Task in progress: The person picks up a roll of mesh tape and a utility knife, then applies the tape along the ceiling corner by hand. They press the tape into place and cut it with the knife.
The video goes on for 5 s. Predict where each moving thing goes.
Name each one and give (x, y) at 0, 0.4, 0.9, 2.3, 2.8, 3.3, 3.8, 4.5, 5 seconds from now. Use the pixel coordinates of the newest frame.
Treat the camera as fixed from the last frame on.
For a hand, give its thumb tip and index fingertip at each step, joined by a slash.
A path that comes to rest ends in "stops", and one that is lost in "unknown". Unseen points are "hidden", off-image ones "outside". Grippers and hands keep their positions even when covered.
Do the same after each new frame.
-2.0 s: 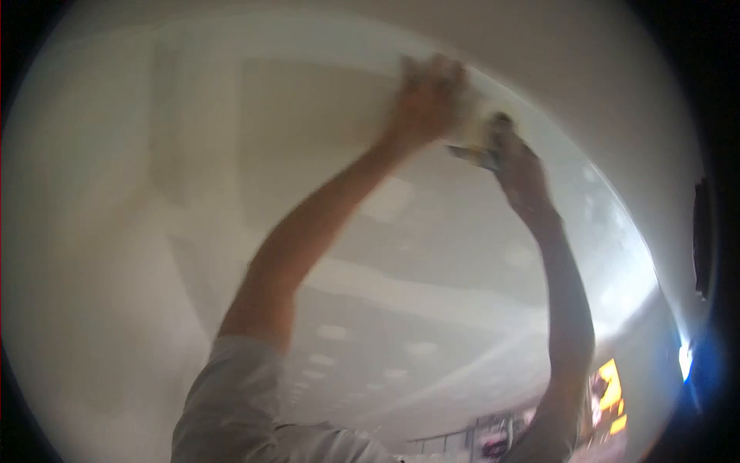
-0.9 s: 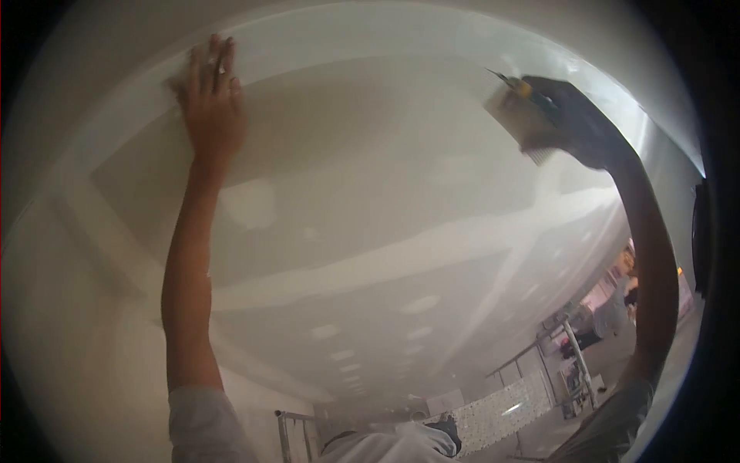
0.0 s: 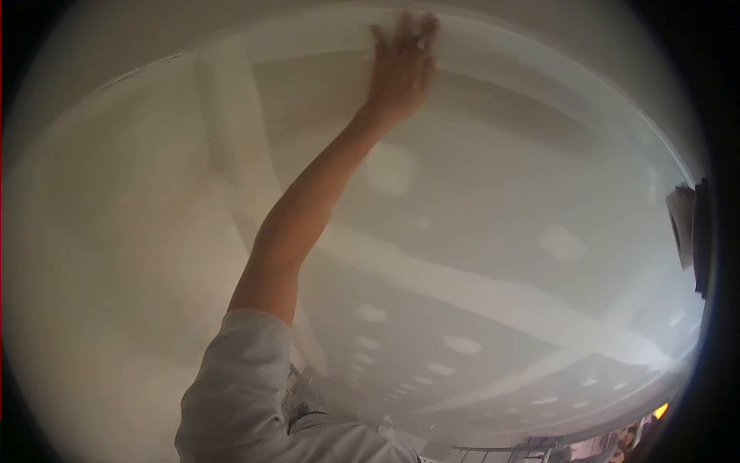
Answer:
white mesh tape roll: (680, 226) (676, 235) (591, 327) (395, 408) (413, 429) (400, 433) (402, 437) (443, 425) (514, 420)
yellow and black utility knife: (644, 273) (618, 304) (580, 340) outside outside outside outside outside hidden
left hand: (428, 54)/(432, 19) (401, 64)/(400, 31) (347, 152)/(347, 137) (391, 413)/(400, 397) (411, 430)/(417, 420) (399, 434)/(402, 424) (401, 440)/(403, 429) (436, 432)/(442, 415) (370, 406)/(371, 401)
right hand: (688, 228)/(685, 202) (676, 232)/(674, 201) (594, 343)/(599, 320) outside outside outside outside (448, 425)/(451, 411) (511, 429)/(519, 408)

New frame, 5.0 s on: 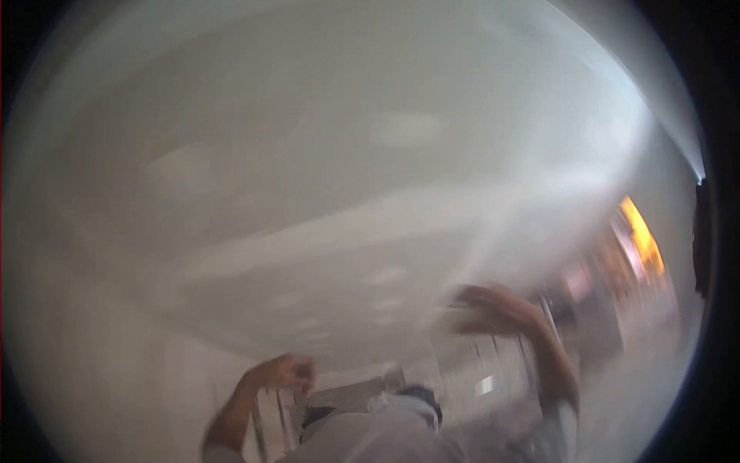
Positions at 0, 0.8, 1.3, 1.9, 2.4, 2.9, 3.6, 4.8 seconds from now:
white mesh tape roll: (460, 315) (589, 132) (534, 47) (488, 363) outside (577, 254) (553, 50) (542, 47)
left hand: (314, 385)/(312, 379) (32, 288)/(34, 284) (8, 204)/(5, 205) (20, 198)/(16, 193) (17, 215)/(16, 206) (14, 219)/(16, 214) (26, 191)/(21, 195) (4, 217)/(3, 218)
right hand: (462, 326)/(456, 300) (580, 93)/(571, 94) (516, 4)/outside (478, 371)/(476, 348) outside/(457, 451) (566, 252)/(565, 240) (536, 2)/(549, 2) outside/(547, 3)

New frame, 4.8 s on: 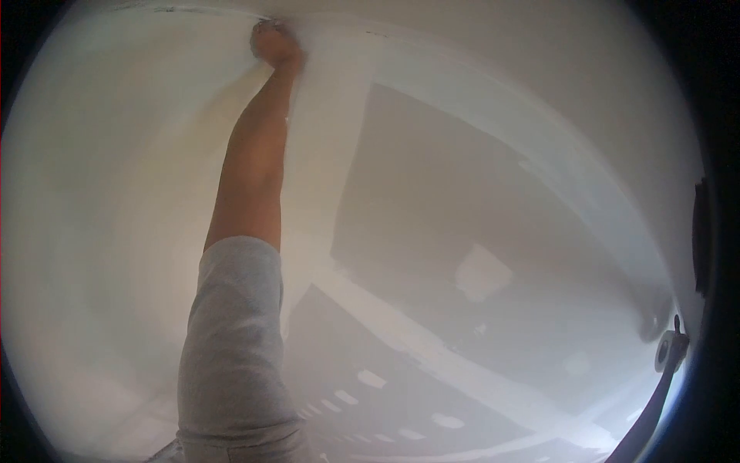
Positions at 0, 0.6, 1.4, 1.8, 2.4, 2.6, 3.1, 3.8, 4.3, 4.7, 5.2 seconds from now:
white mesh tape roll: (667, 352) (666, 360) (645, 376) (651, 373) (653, 383) (655, 389) (653, 384) (653, 377) (650, 380) (650, 386) (651, 391)
left hand: (281, 22)/(277, 21) (234, 32)/(225, 36) (221, 43)/(210, 50) (230, 40)/(218, 46) (224, 35)/(221, 34) (217, 35)/(212, 35) (226, 38)/(221, 39) (236, 36)/(226, 38) (241, 39)/(234, 42) (228, 39)/(217, 36) (215, 43)/(208, 39)

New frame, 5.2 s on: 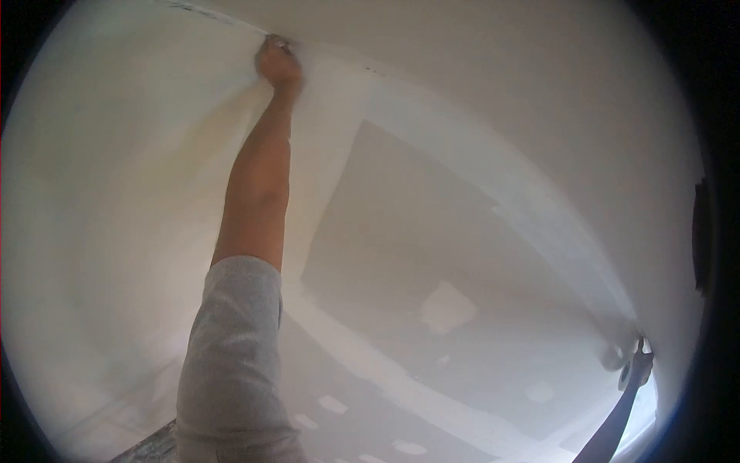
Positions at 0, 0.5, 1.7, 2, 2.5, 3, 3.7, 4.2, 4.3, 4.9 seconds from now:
white mesh tape roll: (630, 374) (629, 375) (627, 368) (626, 362) (622, 360) (621, 358) (617, 352) stops
left hand: (285, 43)/(280, 38) (399, 137)/(399, 97) (474, 168)/(479, 129) (512, 214)/(521, 172) (534, 237)/(546, 194) (557, 258)/(570, 216) (582, 303)/(604, 272) (591, 316)/(615, 293) (596, 317)/(619, 295) (601, 322)/(624, 304)
right hand: (643, 333)/(645, 356) (641, 332)/(647, 352) (637, 324)/(645, 343) (638, 315)/(643, 338) (634, 310)/(642, 333) (634, 308)/(638, 328) (631, 304)/(635, 322) stops

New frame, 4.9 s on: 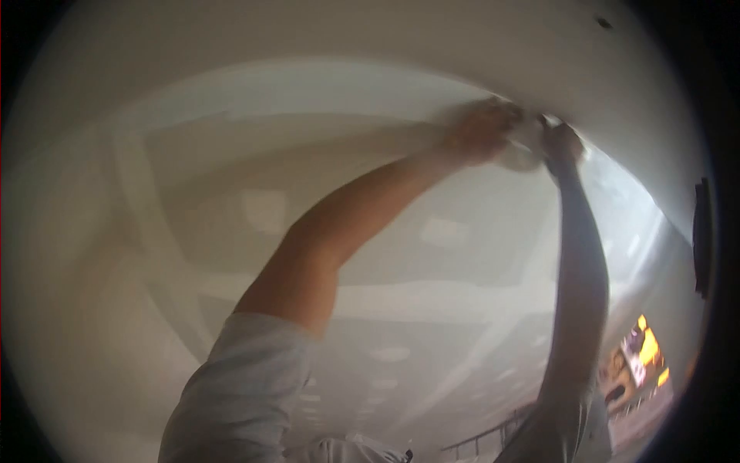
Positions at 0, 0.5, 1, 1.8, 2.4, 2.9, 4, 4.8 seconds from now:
white mesh tape roll: (556, 156) (552, 161) (554, 162) (546, 169) (530, 165) (520, 159) (538, 156) (544, 155)
left hand: (508, 139)/(521, 112) (282, 106)/(306, 72) (262, 95)/(283, 61) (222, 122)/(235, 97) (144, 140)/(143, 120) (104, 151)/(103, 135) (94, 125)/(86, 122) (82, 145)/(83, 140)
right hand: (538, 113)/(555, 124) (533, 106)/(555, 122) (532, 105)/(554, 122) (525, 120)/(549, 138) (503, 114)/(537, 123) (519, 124)/(503, 100) (528, 119)/(516, 97) (540, 124)/(525, 102)

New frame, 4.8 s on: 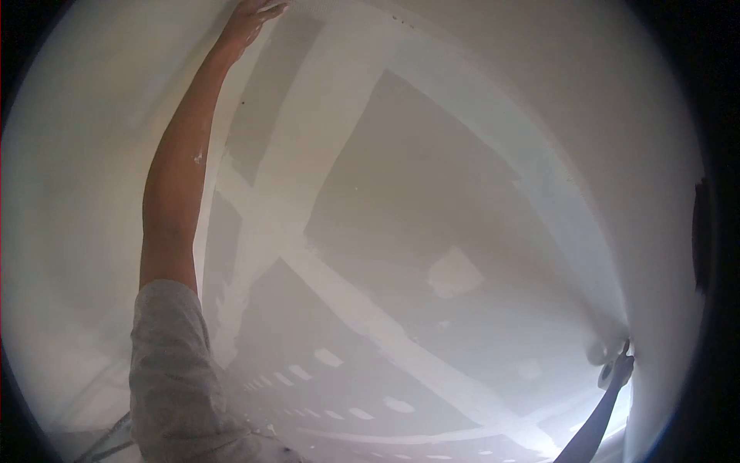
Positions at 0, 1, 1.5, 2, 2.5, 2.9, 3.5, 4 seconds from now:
left hand: (283, 8)/(286, 2) (273, 11)/(274, 7) outside outside outside outside outside outside
right hand: (625, 353)/(631, 335) (629, 342)/(625, 359) (627, 354)/(633, 335) (619, 353)/(628, 339) stops

